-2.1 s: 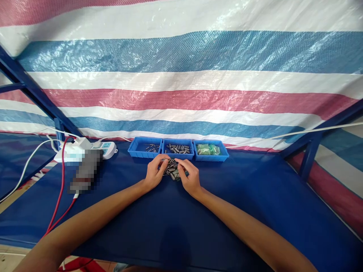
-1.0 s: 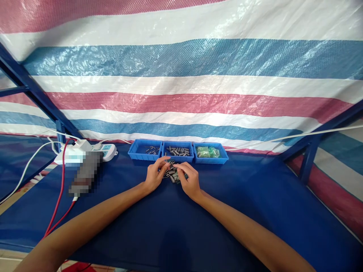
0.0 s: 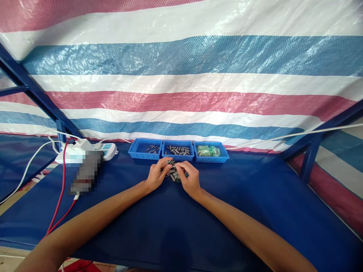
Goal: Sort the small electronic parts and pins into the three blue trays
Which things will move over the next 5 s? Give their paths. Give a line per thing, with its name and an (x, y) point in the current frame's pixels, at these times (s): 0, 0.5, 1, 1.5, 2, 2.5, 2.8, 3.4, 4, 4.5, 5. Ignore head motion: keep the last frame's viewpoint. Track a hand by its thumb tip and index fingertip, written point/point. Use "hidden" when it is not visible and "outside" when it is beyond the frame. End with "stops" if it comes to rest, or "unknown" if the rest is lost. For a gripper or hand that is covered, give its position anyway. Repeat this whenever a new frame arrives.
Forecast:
left hand: (169, 166)/(171, 158) (169, 164)/(168, 160) (168, 163)/(168, 159) (167, 164)/(168, 160) (167, 164)/(168, 160) (168, 164)/(168, 160) (167, 164)/(168, 160) (167, 164)/(168, 160) (169, 165)/(169, 162) (170, 165)/(170, 165) (169, 166)/(170, 165)

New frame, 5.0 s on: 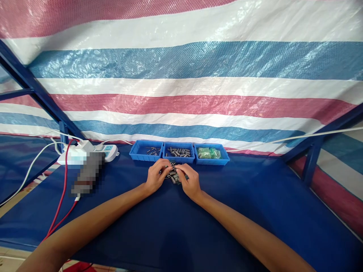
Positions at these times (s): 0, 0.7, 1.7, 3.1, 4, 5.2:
thin metal pin: (173, 167) (173, 167) (174, 169) (167, 166) (172, 168) (159, 149)
left hand: (170, 168)/(171, 167) (170, 167)/(171, 167) (172, 169)/(170, 169) (165, 166)/(169, 167) (171, 169)/(170, 164) (160, 149)/(160, 151)
right hand: (179, 170)/(174, 168) (178, 171)/(173, 168) (177, 170)/(174, 168) (177, 170)/(174, 171) (176, 170)/(172, 172) (177, 171)/(185, 182)

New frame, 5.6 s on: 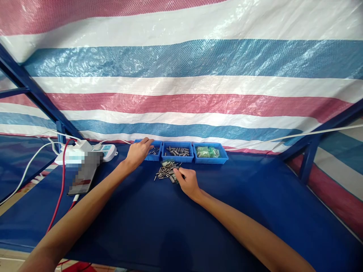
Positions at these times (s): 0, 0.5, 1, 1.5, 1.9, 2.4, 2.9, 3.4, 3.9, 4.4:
short dark metal pin: (155, 178) (155, 178) (164, 172) (173, 166) (175, 167) (174, 169) (173, 167) (173, 168) (171, 164) (169, 163)
left hand: (153, 145)/(153, 143) (156, 177)/(153, 175) unknown
right hand: (175, 170)/(184, 181) (175, 170)/(184, 181) (175, 170)/(182, 182) (177, 167)/(175, 172) (179, 166)/(177, 171) (178, 168)/(176, 174) (177, 169)/(176, 169) (176, 170)/(173, 161) (176, 171)/(175, 157) (177, 171)/(176, 157)

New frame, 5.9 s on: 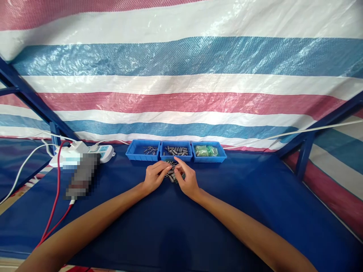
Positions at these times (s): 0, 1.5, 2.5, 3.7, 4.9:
short dark metal pin: (172, 166) (165, 160) stops
left hand: (169, 168)/(172, 168) (163, 161)/(166, 161) (164, 163)/(166, 163) stops

